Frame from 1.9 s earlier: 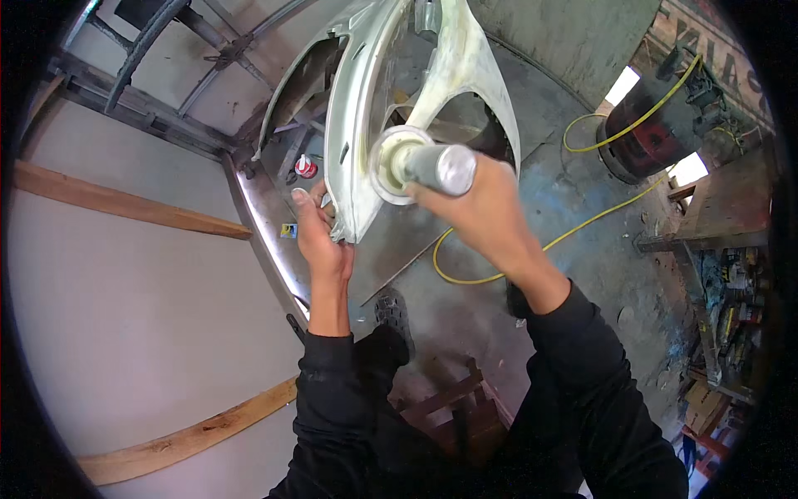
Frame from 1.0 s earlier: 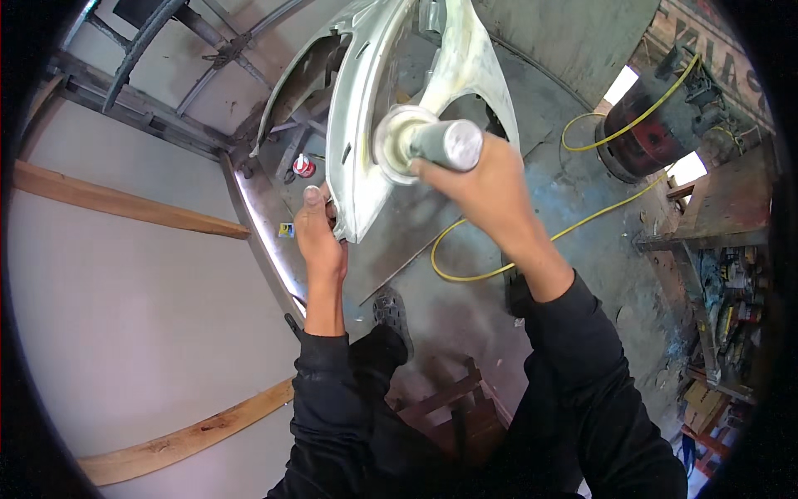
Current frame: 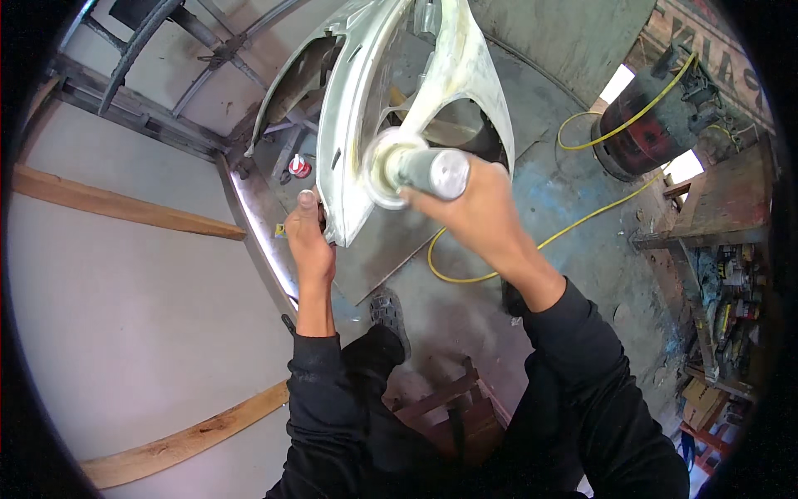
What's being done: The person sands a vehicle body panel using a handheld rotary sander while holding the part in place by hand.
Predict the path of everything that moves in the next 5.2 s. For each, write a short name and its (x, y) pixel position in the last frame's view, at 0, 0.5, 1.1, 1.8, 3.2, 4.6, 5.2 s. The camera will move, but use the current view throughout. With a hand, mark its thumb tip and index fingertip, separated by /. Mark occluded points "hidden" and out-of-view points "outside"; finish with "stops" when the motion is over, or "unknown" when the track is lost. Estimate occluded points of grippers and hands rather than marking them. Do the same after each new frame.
handheld rotary sander: (416, 170) (403, 192) (416, 161) (405, 182) (401, 182) (404, 184) (408, 186)
white plastic vehicle body panel: (400, 90) (400, 89) (395, 88) (400, 88) (392, 101) stops
left hand: (300, 191)/(330, 181) (299, 190)/(328, 182) (299, 190)/(332, 182) (294, 189)/(337, 173) (307, 225)/(311, 211) stops
right hand: (406, 194)/(426, 170) (396, 219)/(421, 194) (407, 184)/(427, 159) (393, 214)/(423, 193) (393, 210)/(419, 180) (399, 207)/(425, 186) (402, 209)/(430, 188)

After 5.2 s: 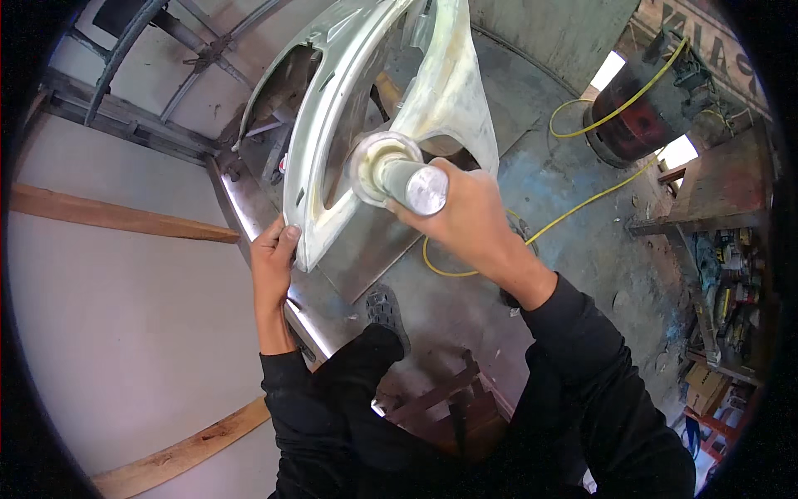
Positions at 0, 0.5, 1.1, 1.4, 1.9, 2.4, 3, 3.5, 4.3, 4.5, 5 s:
handheld rotary sander: (400, 178) (403, 175) (407, 168) (407, 168) (412, 155) (416, 153) (412, 159) (422, 148) (402, 176) (430, 132) (423, 140)
right hand: (394, 203)/(423, 179) (399, 202)/(423, 174) (402, 194)/(428, 172) (401, 192)/(426, 170) (401, 182)/(429, 163) (403, 182)/(429, 163) (401, 187)/(424, 166) (409, 176)/(431, 152) (395, 197)/(423, 175) (415, 158)/(436, 139) (414, 167)/(437, 143)

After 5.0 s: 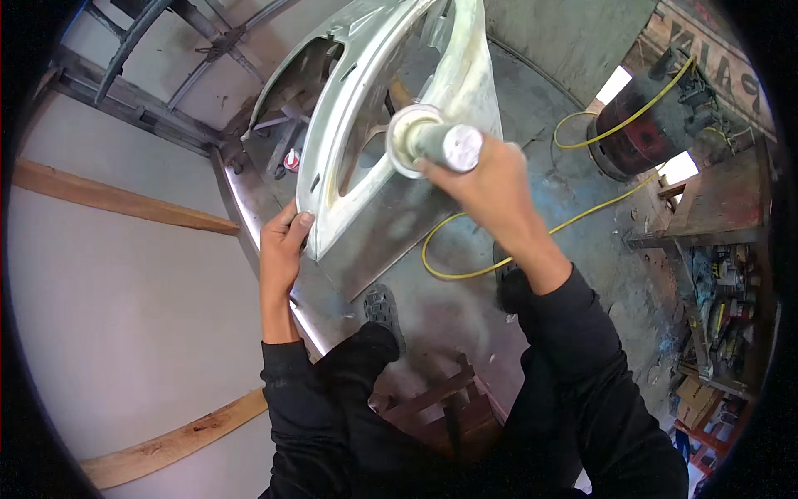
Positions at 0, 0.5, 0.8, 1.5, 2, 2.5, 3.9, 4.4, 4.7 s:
handheld rotary sander: (434, 142) (433, 137) (417, 153) (454, 125) (452, 129) (459, 125) (446, 150) (428, 163) (415, 183)
left hand: (309, 210)/(309, 192) (314, 210)/(312, 190) (315, 210)/(314, 190) (326, 211)/(322, 187) (329, 210)/(324, 187) (332, 209)/(325, 183) (327, 209)/(320, 184) (334, 207)/(327, 183) (333, 206)/(328, 185)
right hand: (424, 167)/(446, 146) (424, 162)/(447, 140) (416, 170)/(442, 151) (442, 151)/(464, 131) (442, 153)/(466, 132) (446, 152)/(467, 131) (434, 177)/(459, 158) (424, 191)/(449, 168) (414, 205)/(445, 183)

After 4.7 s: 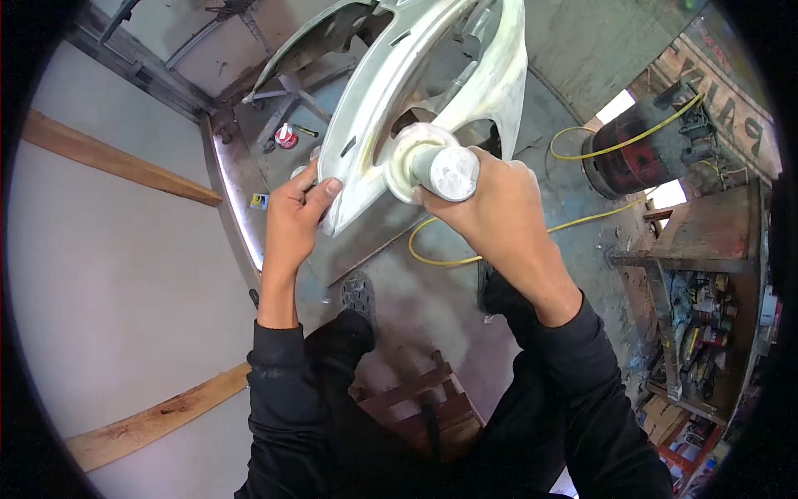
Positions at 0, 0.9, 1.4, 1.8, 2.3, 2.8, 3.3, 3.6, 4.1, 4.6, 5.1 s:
handheld rotary sander: (431, 166) (457, 177) (486, 155) (475, 157) (483, 148) (483, 139) (465, 152) (482, 135) (480, 126) (474, 137) (471, 132)
white plastic vehicle body panel: (419, 75) (436, 78) (453, 68) (438, 64) (434, 65) (434, 60) (424, 59) (435, 56) (428, 58) stops
left hand: (338, 180)/(334, 158) (386, 181)/(377, 167) (410, 186)/(394, 179) (405, 182)/(392, 177) (401, 180)/(388, 176) (397, 176)/(385, 172) (385, 174)/(377, 167) (391, 172)/(382, 166) (382, 170)/(374, 167) stops
right hand: (429, 188)/(461, 171) (451, 198)/(479, 183) (472, 179)/(499, 167) (462, 181)/(489, 169) (469, 170)/(494, 156) (464, 164)/(492, 149) (455, 175)/(479, 152) (465, 160)/(486, 145) (473, 150)/(491, 133) (469, 158)/(488, 137) (464, 151)/(491, 133)

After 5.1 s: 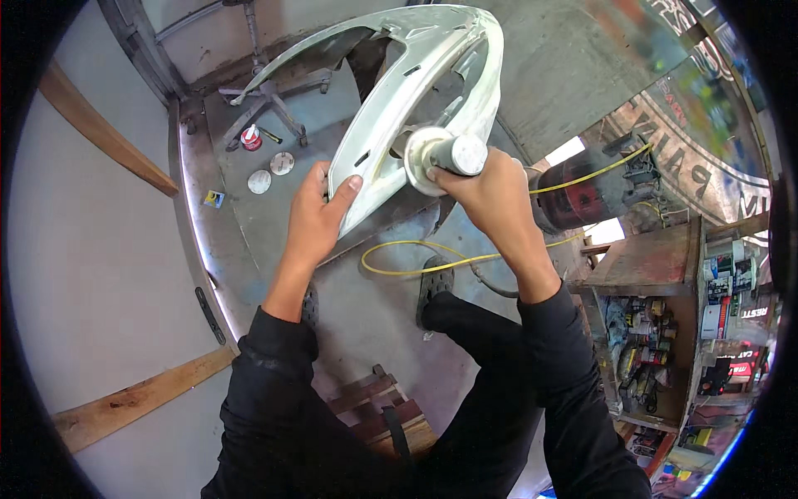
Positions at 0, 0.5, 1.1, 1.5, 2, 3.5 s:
handheld rotary sander: (445, 156) (459, 138) (458, 134) (459, 137) (468, 127) (446, 161)
left hand: (357, 177)/(350, 172) (360, 177)/(350, 173) (359, 177)/(351, 169) (356, 176)/(348, 168) (364, 174)/(355, 167) (382, 168)/(373, 163)
right hand: (437, 170)/(461, 159) (449, 156)/(473, 150) (452, 150)/(478, 146) (458, 148)/(484, 145) (457, 145)/(484, 143) (442, 176)/(470, 172)

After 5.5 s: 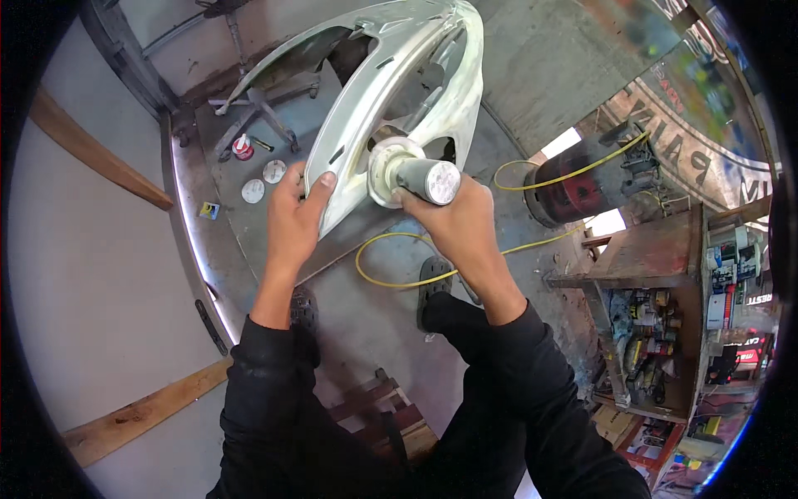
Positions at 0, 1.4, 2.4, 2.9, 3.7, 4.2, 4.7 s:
handheld rotary sander: (414, 175) (434, 141) (434, 195) (408, 197) (399, 196) (407, 201) (410, 202)
white plastic vehicle body panel: (394, 90) (392, 91) (383, 89) (389, 87) (381, 98) (381, 99) (389, 102)
left hand: (333, 174)/(328, 169) (311, 186)/(306, 175) (329, 190)/(297, 163) (346, 200)/(286, 157) (359, 179)/(279, 140) (355, 176)/(281, 136) (349, 175)/(294, 133)
right hand: (406, 182)/(425, 165) (415, 163)/(434, 150) (418, 208)/(432, 200) (394, 211)/(410, 208) (384, 211)/(403, 210) (392, 216)/(411, 213) (398, 219)/(419, 212)

